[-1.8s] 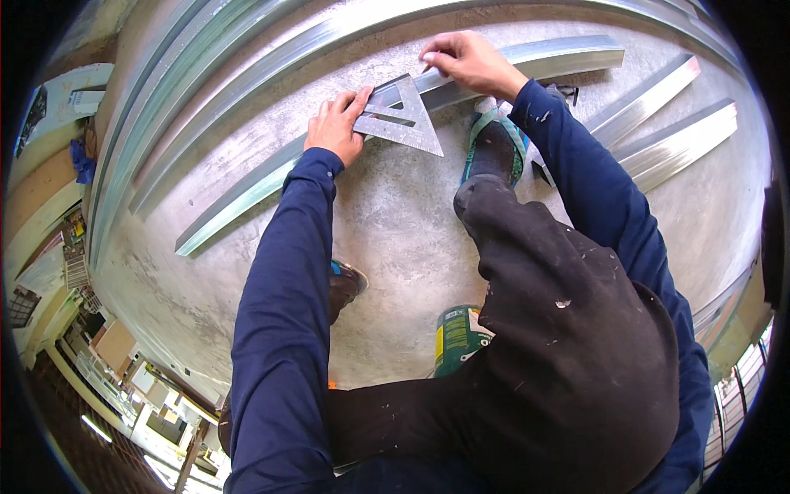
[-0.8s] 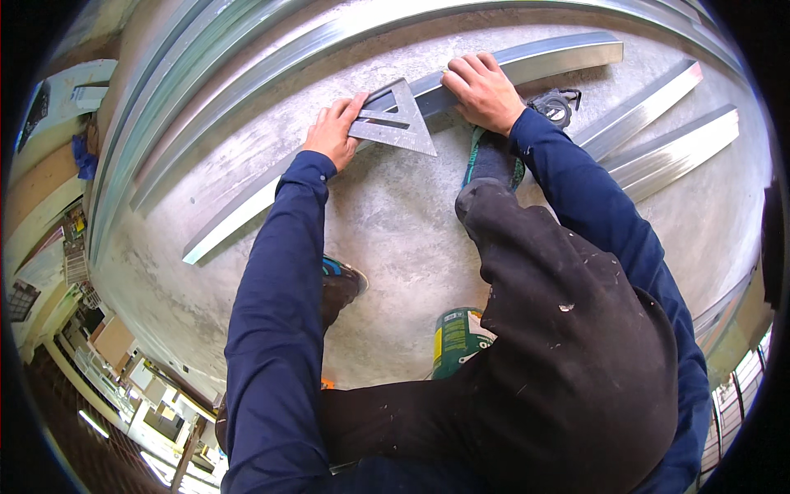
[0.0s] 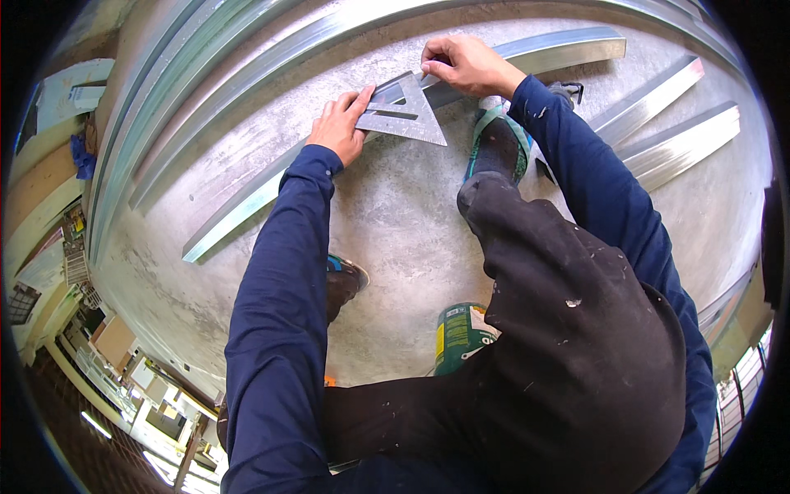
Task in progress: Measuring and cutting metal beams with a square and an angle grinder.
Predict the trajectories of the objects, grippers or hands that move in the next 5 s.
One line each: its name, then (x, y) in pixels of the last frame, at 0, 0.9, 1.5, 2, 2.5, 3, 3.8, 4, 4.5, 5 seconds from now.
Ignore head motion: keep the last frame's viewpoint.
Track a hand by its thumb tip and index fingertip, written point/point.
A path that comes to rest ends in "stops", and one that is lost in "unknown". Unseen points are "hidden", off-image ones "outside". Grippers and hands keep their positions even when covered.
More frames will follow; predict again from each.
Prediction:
long galvanized metal beam: (370, 114) (370, 114) (370, 114) (370, 114) (376, 116) (375, 117) (376, 115) (402, 103) (406, 93) (376, 48)
medium galvanized metal beam: (676, 157) (676, 157) (676, 157) (676, 157) (676, 157) (676, 157) (676, 157) (676, 157) (694, 158) (691, 156)
triangular metal speed square: (404, 112) (406, 113) (406, 115) (406, 119) (411, 132) (405, 144) (400, 210) stops
small yellow marking pencil: (426, 70) (427, 74) (420, 71) (429, 88) (440, 78) (451, 68) (441, 63) (488, 89) hidden hidden
left hand: (358, 127)/(373, 87) (358, 127)/(373, 87) (359, 130)/(373, 88) (358, 132)/(373, 89) (360, 143)/(373, 97) (356, 158)/(365, 106) (369, 228)/(359, 185) (378, 233)/(365, 189) (303, 161)/(311, 166) (287, 104)/(289, 105)
right hand: (424, 64)/(427, 63) (422, 73)/(426, 72) (419, 70)/(423, 67) (436, 91)/(432, 88) (465, 100)/(454, 66) (468, 96)/(454, 74) (455, 107)/(438, 65) (494, 128)/(486, 92) (640, 137)/(664, 149) (623, 160)/(647, 170)

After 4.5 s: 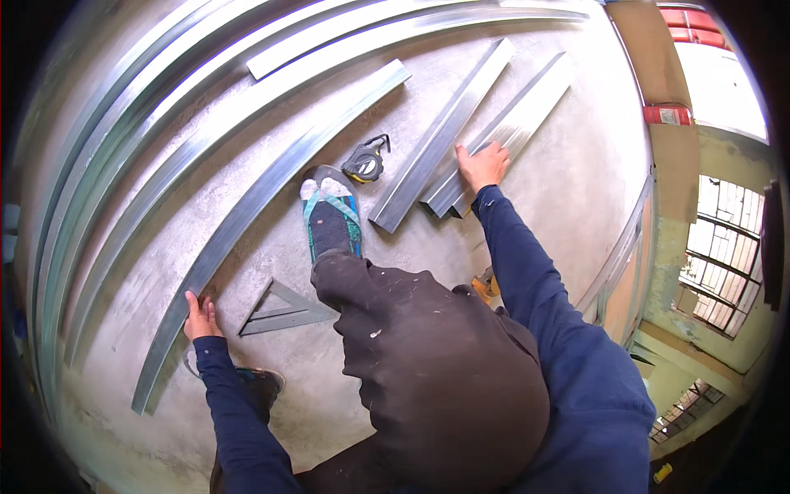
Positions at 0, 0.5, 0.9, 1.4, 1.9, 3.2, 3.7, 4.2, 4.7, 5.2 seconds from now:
long galvanized metal beam: (247, 206) (217, 171) (192, 186) stops
medium galvanized metal beam: (521, 133) (517, 133) (518, 136) (525, 145) (536, 132) (213, 280) (235, 277) (207, 271) stops
triangular metal speed square: (284, 311) (284, 311) (288, 306) (331, 319) hidden (312, 344) stops
left hand: (189, 293)/(198, 295) (161, 245)/(163, 245) (276, 311)/(246, 297) (315, 329)/(302, 317) (133, 280)/(141, 241) (122, 417)/(97, 393) (154, 384)/(137, 365) (150, 382)/(137, 382) (215, 377)/(202, 378) (200, 382)/(188, 379)
right hand: (464, 146)/(492, 143) (455, 175)/(483, 170) (444, 220)/(481, 208) (445, 216)/(469, 215) (449, 181)/(437, 170) (380, 218)/(375, 159) (376, 202)/(357, 182) (257, 220)/(237, 201) (389, 189)/(390, 192) (376, 175)/(364, 136)

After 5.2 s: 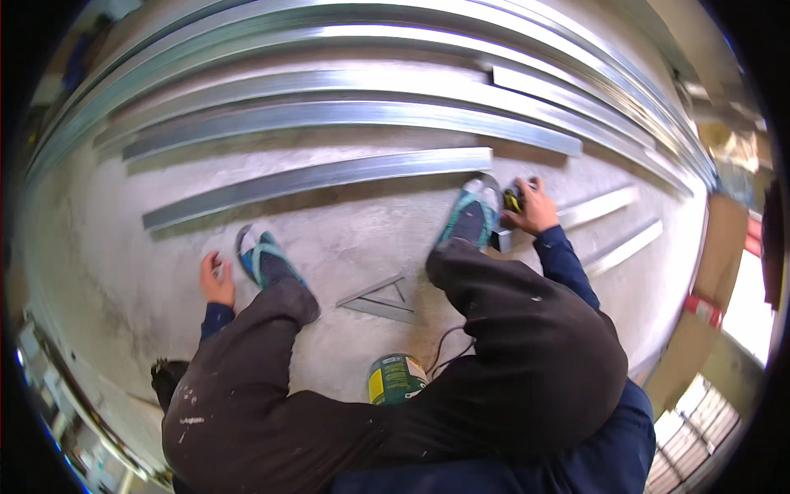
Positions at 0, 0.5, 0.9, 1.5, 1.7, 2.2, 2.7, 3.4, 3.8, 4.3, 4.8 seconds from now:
medium galvanized metal beam: (315, 177) (315, 177) (315, 177) (315, 177) (315, 177) (315, 177) (313, 179) (304, 185) stops
black and yellow tape measure: (516, 198) (464, 187) (374, 235) (510, 182) (499, 185) (487, 171) (488, 162) (504, 165) (505, 166) (503, 172) (468, 176)
left hand: (227, 262)/(216, 251) (325, 236)/(330, 223) (369, 247)/(358, 229) (150, 249)/(151, 247) (166, 233)/(170, 235) (211, 202)/(214, 206) (246, 198)/(229, 177) (214, 219)/(213, 190) (235, 199)/(226, 187) stops
right hand: (511, 213)/(522, 180) (458, 206)/(458, 191) (373, 266)/(368, 221) (520, 195)/(511, 171) (508, 197)/(501, 174) (491, 185)/(482, 160) (492, 177)/(482, 151) (506, 180)/(497, 155) (505, 181)/(495, 155) (503, 186)/(493, 161) (463, 198)/(465, 160)

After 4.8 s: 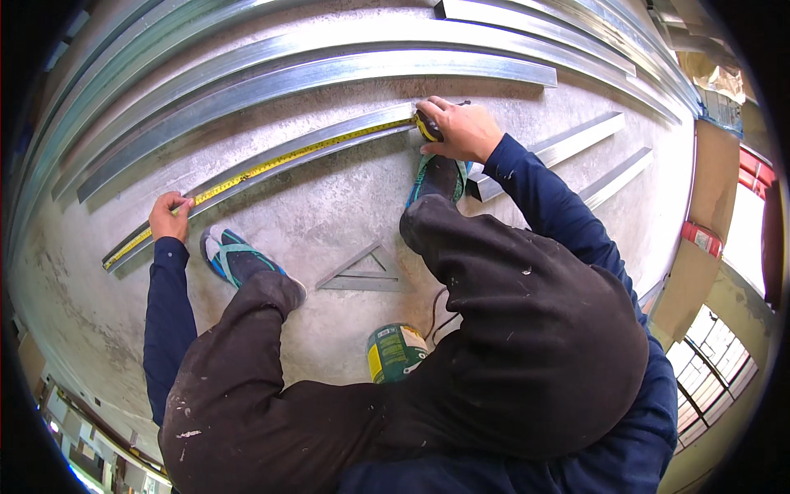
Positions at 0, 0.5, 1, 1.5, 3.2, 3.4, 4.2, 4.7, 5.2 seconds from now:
medium galvanized metal beam: (255, 168) (256, 169) (254, 169) (254, 169) (255, 167) (255, 168) (255, 167) (258, 165) (231, 172)
black and yellow tape measure: (430, 123) (430, 126) (434, 120) (432, 120) (429, 118) (429, 118) (428, 124) (427, 128) (430, 163)
small yellow marking pencil: hidden hidden (415, 120) (415, 127) (416, 122) (412, 124) (421, 108) (428, 99) hidden
left hand: (188, 202)/(182, 201) (189, 201)/(182, 201) (189, 201)/(182, 202) (188, 201)/(182, 202) (186, 201)/(181, 201) (186, 201)/(180, 201) (186, 201)/(181, 201) (186, 201)/(179, 198) (222, 211)/(221, 206)
right hand: (428, 148)/(424, 107) (427, 146)/(424, 106) (424, 142)/(417, 133) (413, 134)/(414, 128) (416, 127)/(417, 124) (412, 129)/(413, 125) (415, 118)/(416, 116) (422, 137)/(426, 101) (425, 177)/(425, 134)

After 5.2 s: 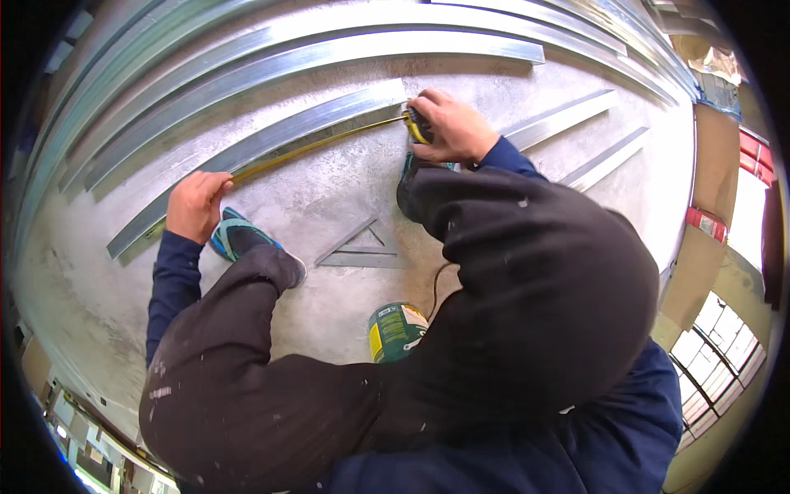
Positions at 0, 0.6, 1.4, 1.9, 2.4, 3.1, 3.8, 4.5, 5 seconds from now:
medium galvanized metal beam: (251, 148) (251, 148) (251, 148) (242, 161) (234, 187) stops
triangular metal speed square: (363, 248) (363, 248) (363, 248) (358, 248) (355, 180) (335, 168) stops
black and yellow tape measure: (418, 126) hidden (504, 155) (446, 188) stops
small yellow marking pencil: hidden hidden hidden hidden hidden hidden (364, 152) (369, 161) (358, 134)

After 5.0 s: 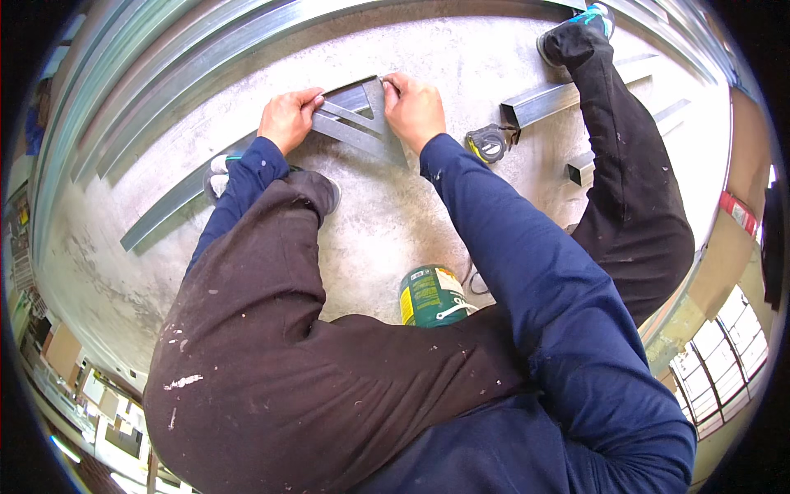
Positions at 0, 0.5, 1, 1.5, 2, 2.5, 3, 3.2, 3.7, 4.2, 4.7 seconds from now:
triangular metal speed square: (362, 120) (363, 120) (351, 127) (359, 121) (363, 161) stops
small yellow marking pencil: (386, 83) (389, 84) hidden hidden hidden (398, 143) (397, 138) (398, 136) (398, 136) (403, 132) hidden
left hand: (318, 98)/(318, 93) (319, 96)/(320, 92) (302, 106)/(304, 99) (315, 100)/(318, 92) (325, 132)/(329, 126) (325, 136)/(333, 129) (325, 136)/(332, 128) (324, 136)/(332, 128) (324, 138)/(333, 129) (324, 137)/(333, 127) (328, 132)/(334, 125)
right hand: (388, 87)/(386, 84) (388, 88)/(386, 82) (404, 97)/(401, 66) (390, 94)/(392, 68) (417, 104)/(411, 89) (399, 151)/(402, 137) (396, 145)/(399, 132) (398, 142)/(399, 130) (397, 143)/(398, 132) (401, 136)/(403, 128) (418, 156)/(417, 143)

